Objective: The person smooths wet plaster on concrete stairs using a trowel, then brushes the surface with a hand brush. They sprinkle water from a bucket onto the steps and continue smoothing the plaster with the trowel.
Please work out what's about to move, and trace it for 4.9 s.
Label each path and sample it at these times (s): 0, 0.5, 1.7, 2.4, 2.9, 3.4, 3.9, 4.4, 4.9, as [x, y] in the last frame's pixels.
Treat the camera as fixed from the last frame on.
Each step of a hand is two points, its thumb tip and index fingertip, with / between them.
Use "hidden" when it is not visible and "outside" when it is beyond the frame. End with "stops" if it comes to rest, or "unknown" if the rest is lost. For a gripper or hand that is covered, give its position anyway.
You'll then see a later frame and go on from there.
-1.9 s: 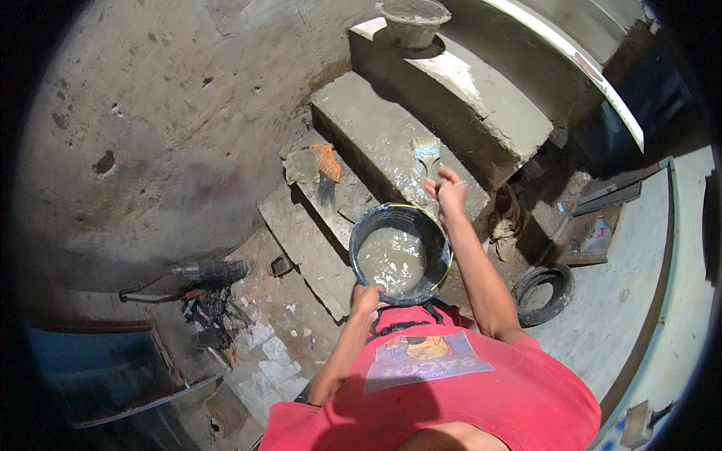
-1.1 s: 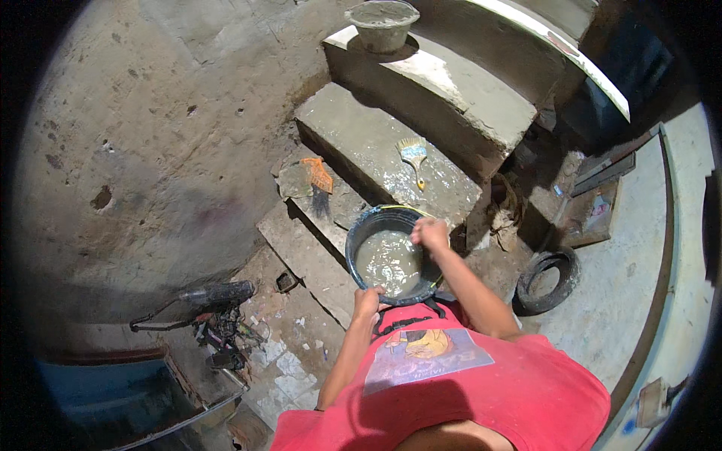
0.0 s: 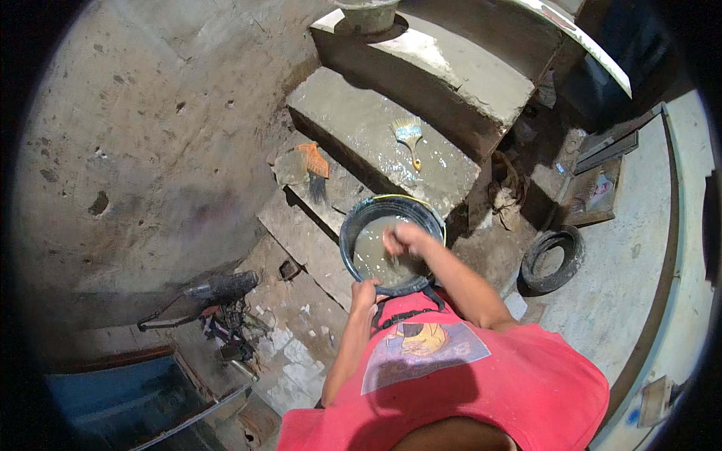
black bucket with yellow handle: [391, 245] [391, 244] [396, 246] [396, 244] [386, 240] [386, 218] [380, 224] [381, 231] [401, 216]
left hand: [378, 279]/[380, 276] [377, 281]/[379, 276] [382, 280]/[383, 276] [382, 279]/[384, 274] [380, 271]/[381, 266] [371, 253]/[374, 249] [372, 256]/[374, 251] [373, 263]/[373, 256] [375, 257]/[378, 249]
right hand: [387, 233]/[385, 240] [393, 251]/[396, 252] [435, 205]/[432, 210] [421, 181]/[415, 182] [388, 191]/[382, 193] [393, 213]/[389, 215] [380, 173]/[378, 176] [374, 169]/[369, 156] [453, 210]/[462, 200]

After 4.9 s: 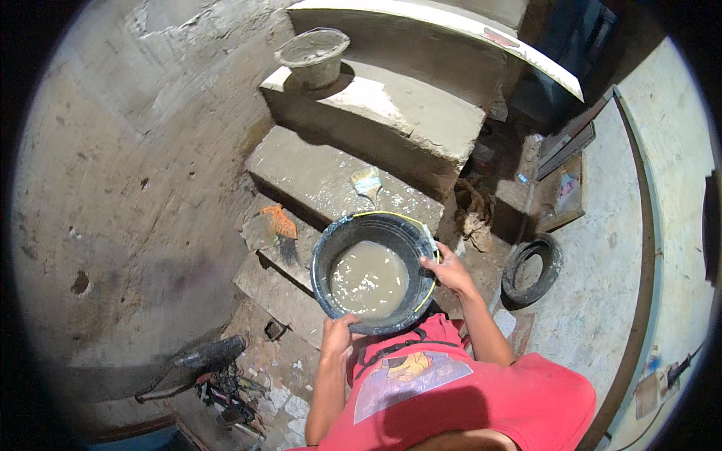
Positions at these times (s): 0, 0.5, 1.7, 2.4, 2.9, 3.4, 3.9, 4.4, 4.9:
black bucket with yellow handle: [373, 272] [453, 145] [434, 99] stops
left hand: [355, 316]/[356, 308] [411, 191]/[411, 189] [340, 150]/[345, 157] [377, 403]/[385, 406] [358, 410]/[362, 411] [357, 400]/[362, 401] [319, 402]/[315, 407] [271, 390]/[267, 397] [248, 372]/[243, 375]
right hand: [422, 257]/[430, 244] [528, 142]/[522, 131] [501, 133]/[496, 142] [436, 150]/[439, 148] [404, 216]/[403, 214] [414, 330]/[422, 343] [394, 345]/[399, 343] [350, 345]/[361, 347] [343, 314]/[347, 316]

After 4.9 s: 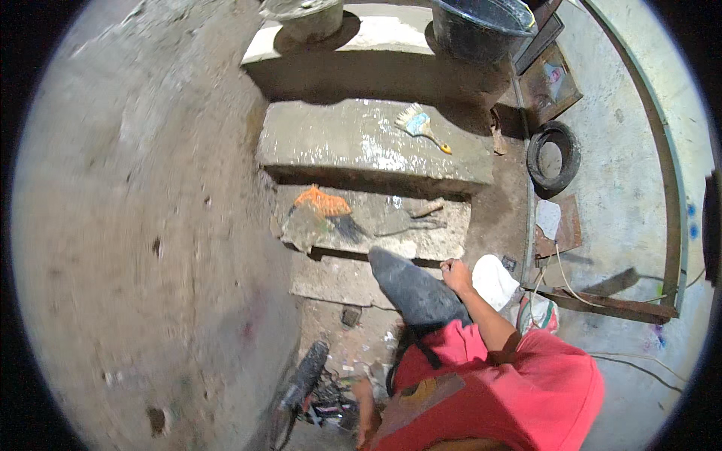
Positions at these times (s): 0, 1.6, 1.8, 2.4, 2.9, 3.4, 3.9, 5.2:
paintbrush with yellow-tipped handle: [419, 125] [413, 135] [402, 77] [388, 33] stops
plastering trowel with wooden handle: [404, 218] hidden hidden [414, 209] [414, 223] [393, 82] outside outside
left hand: [365, 373]/[360, 379] [294, 332]/[279, 329] [304, 333]/[289, 331] [331, 348]/[307, 343] [330, 308]/[315, 300] [282, 28]/[278, 35] [308, 42]/[306, 45] [305, 39]/[301, 43]
right hand: [444, 262]/[445, 262] [431, 165]/[441, 162] [426, 121]/[434, 116] [422, 220]/[424, 213] [425, 245]/[426, 233] [401, 129]/[421, 121] outside [374, 2]/outside

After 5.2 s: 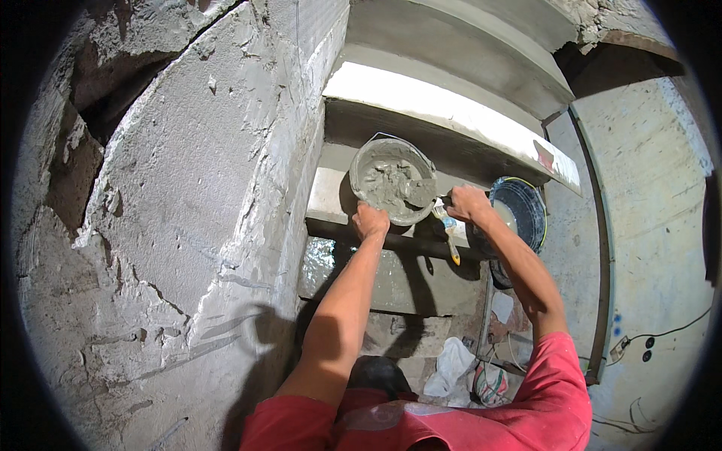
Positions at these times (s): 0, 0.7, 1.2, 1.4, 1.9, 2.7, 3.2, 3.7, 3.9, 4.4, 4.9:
plastering trowel with wooden handle: [428, 195] [423, 200] [421, 203] [406, 205] [409, 199] [430, 296] [409, 289] [415, 284] [414, 284] [399, 301] [432, 290]
left hand: [374, 210]/[367, 208] [376, 210]/[369, 207] [375, 211]/[369, 207] [373, 209]/[369, 207] [372, 211]/[370, 208] [369, 208]/[363, 203] [344, 300]/[334, 287] [337, 356]/[328, 344] [337, 341]/[331, 327] [344, 321]/[339, 305] [343, 296]/[338, 278]
right hand: [449, 209]/[457, 204] [438, 212]/[447, 200] [434, 211]/[445, 202] [416, 213]/[426, 203] [419, 206]/[424, 196] [429, 326]/[432, 321] [414, 313]/[423, 307] [420, 314]/[429, 306] [421, 312]/[430, 305] [406, 320]/[413, 324] [433, 303]/[436, 310]

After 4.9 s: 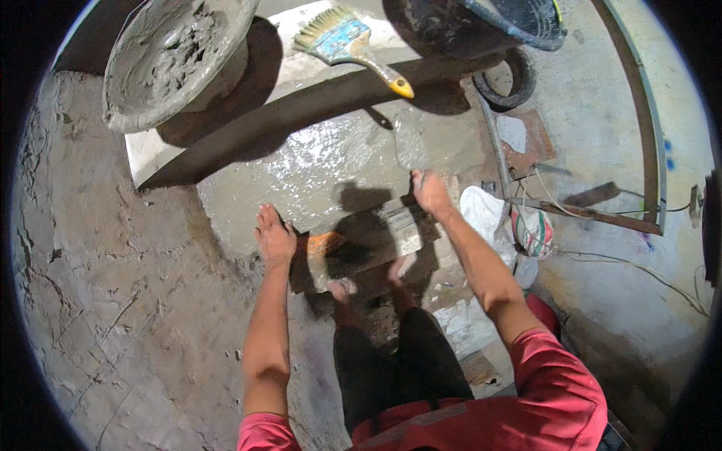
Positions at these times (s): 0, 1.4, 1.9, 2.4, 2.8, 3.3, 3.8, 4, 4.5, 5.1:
plastering trowel with wooden handle: [406, 150] [436, 166] [436, 189] [443, 184] [417, 150] [400, 142] [430, 169] [438, 178] [443, 181] [439, 186]
left hand: [287, 224]/[266, 205] [276, 230]/[262, 206] [272, 231]/[258, 207] [270, 232]/[256, 208] [268, 233]/[254, 209] [264, 233]/[252, 209] [272, 233]/[259, 208] [293, 216]/[281, 187] [365, 194]/[374, 170] [363, 195]/[372, 170]
right hand: [415, 171]/[426, 177] [438, 187]/[442, 197] [430, 200]/[428, 213] [439, 192]/[437, 204] [419, 164]/[417, 174] [386, 179]/[397, 174] [423, 185]/[429, 181] [433, 184]/[432, 191] [434, 187]/[433, 195] [433, 203]/[431, 207]

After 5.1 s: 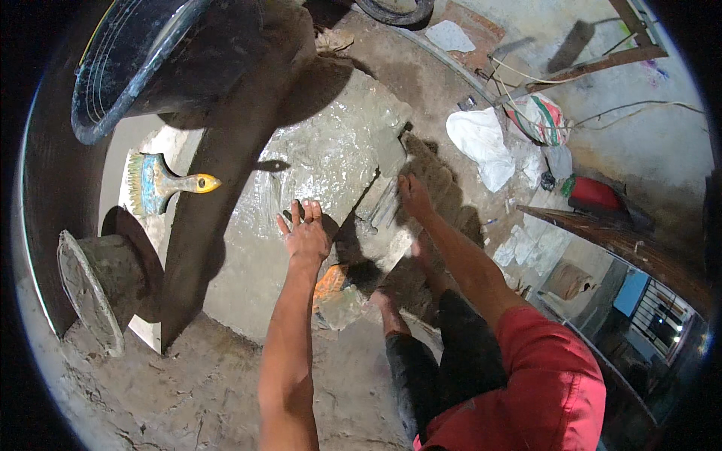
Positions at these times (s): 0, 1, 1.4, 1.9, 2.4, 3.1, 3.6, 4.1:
plastering trowel with wooden handle: [396, 159] [390, 160] [384, 162] [361, 161] [327, 137] [293, 203] [309, 197] [319, 197]
left hand: [318, 233]/[313, 203] [317, 235]/[314, 202] [319, 235]/[313, 202] [317, 233]/[315, 204] [304, 257]/[282, 226] [288, 269]/[258, 246] [276, 249]/[254, 226] [303, 279]/[280, 258]
right hand: [400, 181]/[405, 183] [397, 182]/[407, 174] [396, 189]/[404, 192] [375, 176]/[382, 175] [338, 158]/[347, 153] [316, 217]/[328, 202] [327, 205]/[334, 197] [336, 212]/[344, 208]

